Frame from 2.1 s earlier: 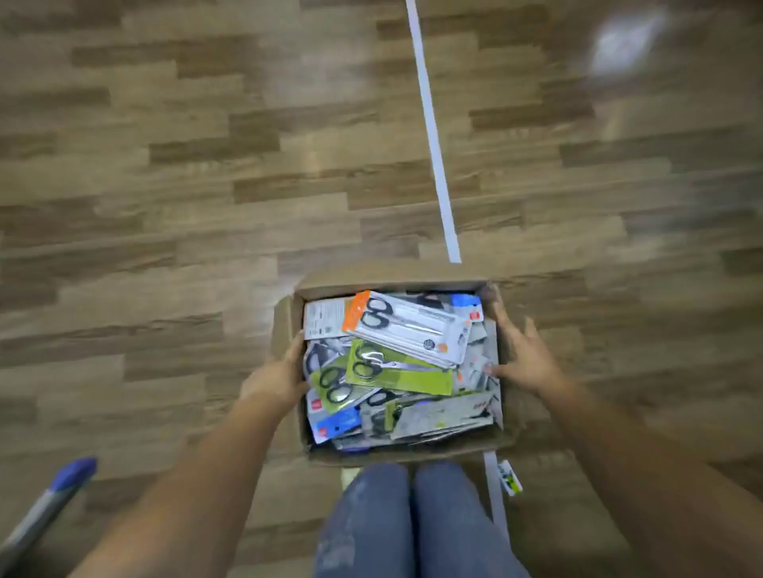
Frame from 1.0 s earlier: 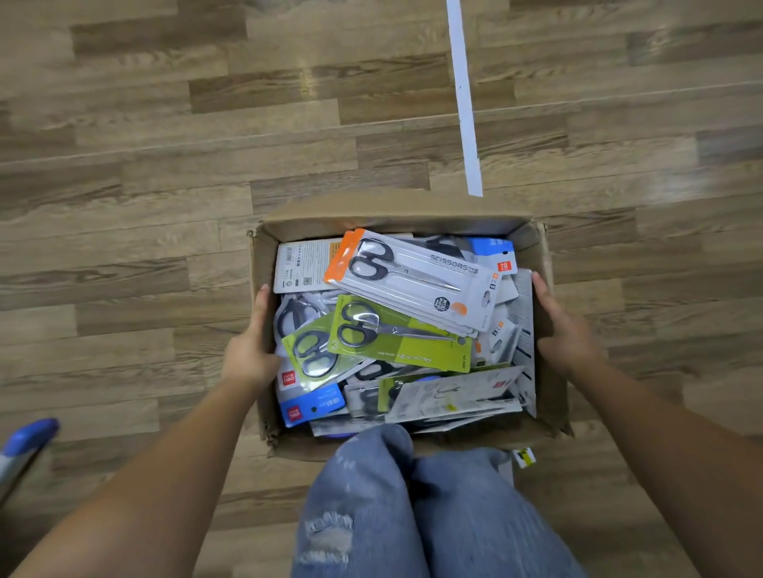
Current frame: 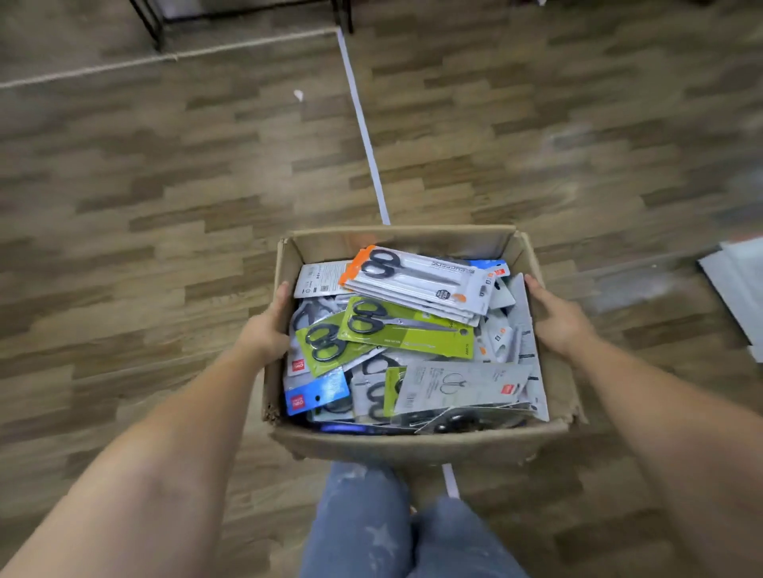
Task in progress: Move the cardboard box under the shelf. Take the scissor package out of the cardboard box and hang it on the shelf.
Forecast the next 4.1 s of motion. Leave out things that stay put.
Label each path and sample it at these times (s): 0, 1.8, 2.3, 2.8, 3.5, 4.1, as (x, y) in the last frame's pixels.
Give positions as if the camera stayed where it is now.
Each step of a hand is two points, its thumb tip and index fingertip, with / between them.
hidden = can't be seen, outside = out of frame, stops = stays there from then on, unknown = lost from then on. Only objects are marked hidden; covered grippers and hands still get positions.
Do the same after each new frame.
open cardboard box: (411, 342) outside outside outside outside outside
white and orange scissors pack: (420, 279) (420, 279) (420, 279) (420, 279) (420, 279) outside
left hand: (281, 340)/(282, 282) outside unknown
right hand: (523, 319)/(524, 275) outside outside outside outside outside

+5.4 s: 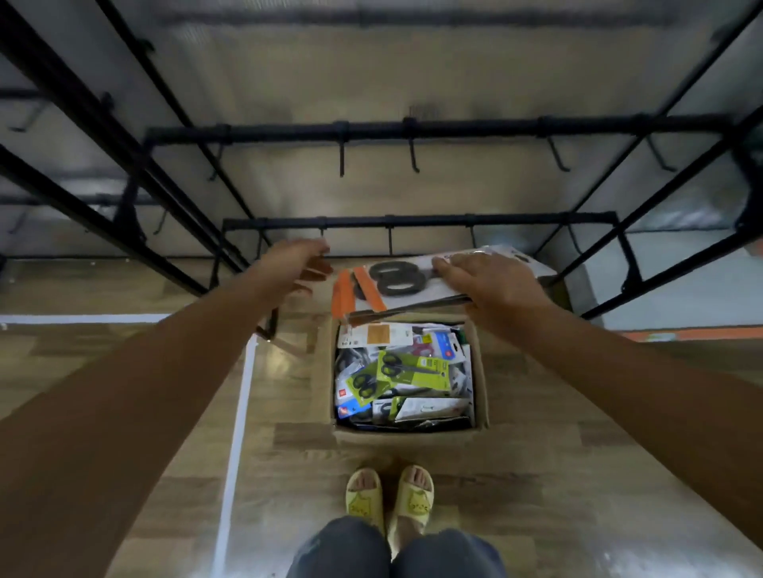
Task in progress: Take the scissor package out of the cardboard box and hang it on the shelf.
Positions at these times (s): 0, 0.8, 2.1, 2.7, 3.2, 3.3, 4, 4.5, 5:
white and orange scissors pack: (444, 280) outside hidden hidden hidden hidden hidden hidden hidden
left hand: (326, 241)/(333, 255) outside unknown

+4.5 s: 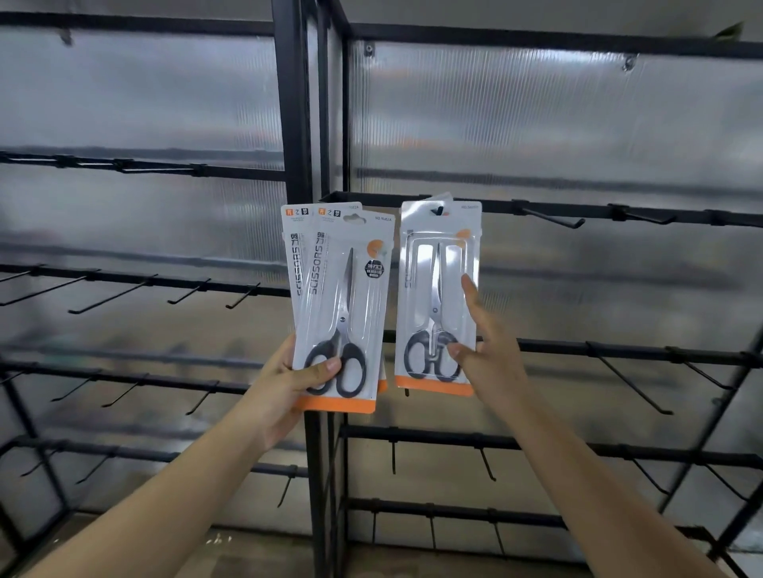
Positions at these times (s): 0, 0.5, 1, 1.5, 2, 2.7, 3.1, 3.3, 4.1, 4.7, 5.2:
white and orange scissors pack: (438, 298) (434, 267) (443, 241) (443, 241) hidden hidden hidden hidden hidden hidden hidden
white and orange scissors pack: (346, 310) (354, 294) (369, 287) (391, 290) (439, 290) (439, 301) (431, 269) (429, 261) hidden hidden hidden
white and orange scissors pack: (297, 280) (304, 267) (315, 264) (328, 285) (330, 285) (330, 285) (342, 281) (344, 285) (433, 290) (435, 272) (416, 285)
left hand: (337, 370)/(337, 329) (347, 351)/(343, 312) (368, 345)/(365, 309) (359, 342)/(365, 312) (323, 338)/(331, 302) (324, 340)/(333, 304) (331, 330)/(339, 301) (333, 334)/(343, 304) (368, 338)/(369, 318) (387, 301)/(385, 293) (483, 385)/(474, 373)
right hand: (447, 343)/(462, 274) (439, 288)/(447, 234) (368, 322)/(398, 244) (396, 337)/(429, 262) (440, 329)/(463, 261) (443, 338)/(464, 278) (432, 291)/(445, 243) (421, 279)/(433, 242) (440, 324)/(465, 261) (447, 297)/(448, 277) (522, 403)/(514, 377)

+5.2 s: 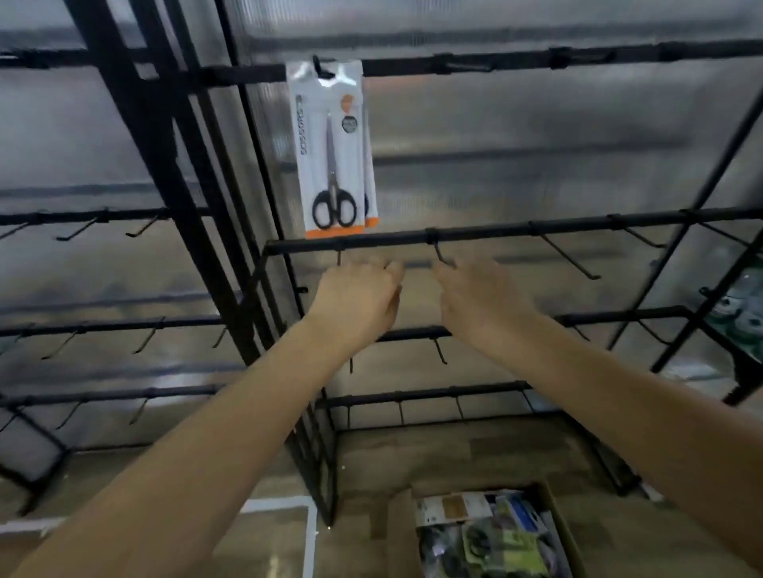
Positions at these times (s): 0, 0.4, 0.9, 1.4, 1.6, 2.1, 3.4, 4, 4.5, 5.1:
green scissors pack: (503, 548) (503, 548) (503, 548) (501, 550) (500, 543) (495, 529) (487, 523) (529, 519) (603, 416) (628, 255)
green scissors pack: hidden (462, 571) (462, 571) (462, 571) (462, 571) (462, 571) (460, 559) (502, 575) (601, 513) (666, 388)
blue-topped red scissors pack: (515, 515) (515, 515) (515, 515) (515, 515) (515, 515) (512, 507) (508, 504) (545, 495) (652, 375) (682, 179)
white scissors pack with tan label: (453, 509) (453, 509) (453, 509) (453, 509) (453, 509) (453, 509) (453, 509) (562, 494) (655, 356) (687, 160)
left hand: (399, 278)/(393, 267) (486, 386)/(478, 377) (456, 511)/(454, 503) (464, 545)/(462, 536) (460, 535)/(459, 528) (457, 521)/(457, 519) (450, 522)/(445, 524) (464, 519)/(463, 516) (558, 403)/(556, 410) (583, 268)/(615, 322)
right hand: (441, 290)/(435, 265) (547, 388)/(539, 371) (548, 530)/(544, 524) (504, 556)/outside (504, 548)/(511, 563) (502, 526)/(502, 538) (477, 506)/(482, 518) (512, 511)/(525, 517) (592, 412)/(594, 397) (622, 258)/(627, 231)

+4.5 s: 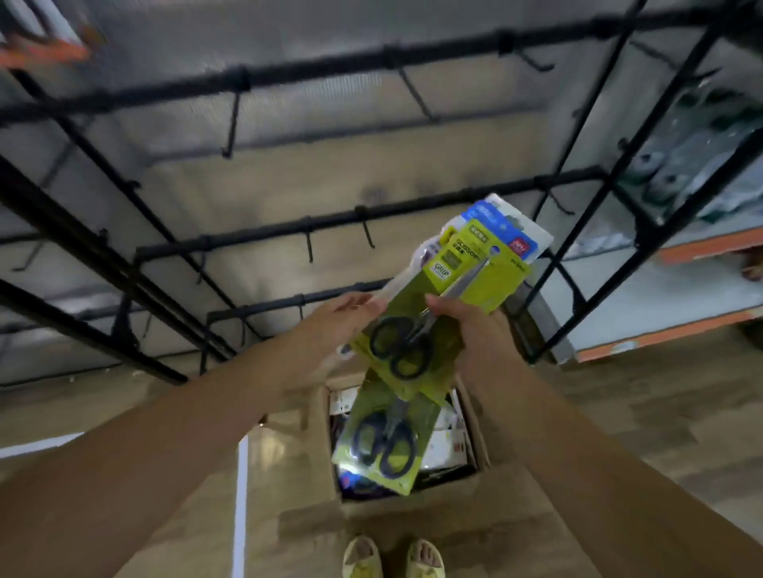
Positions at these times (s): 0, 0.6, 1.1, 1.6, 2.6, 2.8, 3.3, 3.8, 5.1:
green scissors pack: (439, 307) (361, 10) outside outside outside outside outside outside outside
green scissors pack: (393, 423) (314, 281) (198, 213) (207, 243) outside outside outside outside outside
blue-topped red scissors pack: (459, 253) outside outside outside outside outside outside outside outside
white scissors pack with tan label: (501, 226) outside outside outside outside outside outside outside outside
left hand: (384, 298)/(390, 305) (241, 56)/(370, 174) outside/(226, 47) outside outside outside outside outside outside
right hand: (421, 304)/(431, 286) (303, 22)/outside outside outside outside outside outside outside outside

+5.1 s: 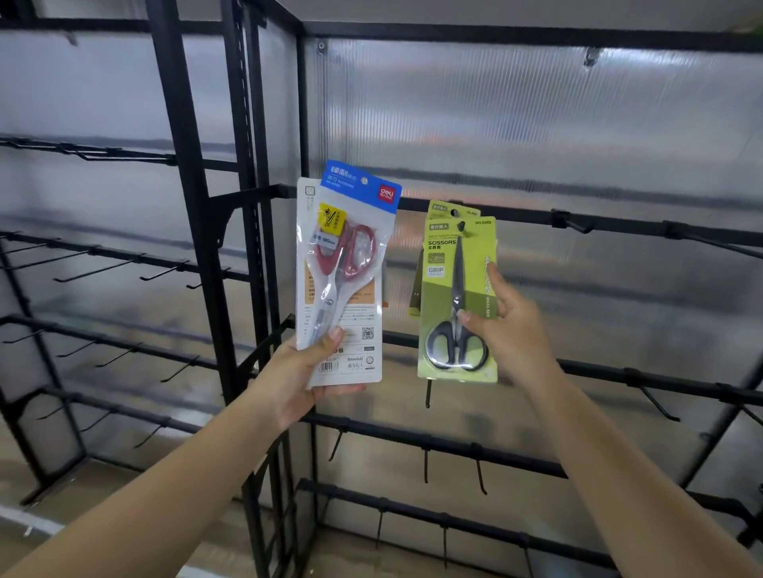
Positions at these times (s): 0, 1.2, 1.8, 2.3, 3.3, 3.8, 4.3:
green scissors pack: (459, 298) hidden (458, 253) stops
blue-topped red scissors pack: (345, 256) (490, 319) (754, 339) (713, 326) (657, 284) stops
white scissors pack with tan label: (340, 298) (436, 322) (584, 322) (641, 313) (612, 306) (420, 317) (443, 331)
left hand: (340, 337)/(351, 324) (431, 369)/(444, 373) (568, 367)/(573, 369) (640, 359)/(631, 358) (626, 401)/(560, 326) (388, 357)/(399, 340) (379, 352)/(387, 341)
right hand: (458, 313)/(487, 258) (511, 313)/(552, 252) outside (754, 304)/outside (604, 323)/(677, 249) (425, 321)/(445, 232) (457, 343)/(475, 261)

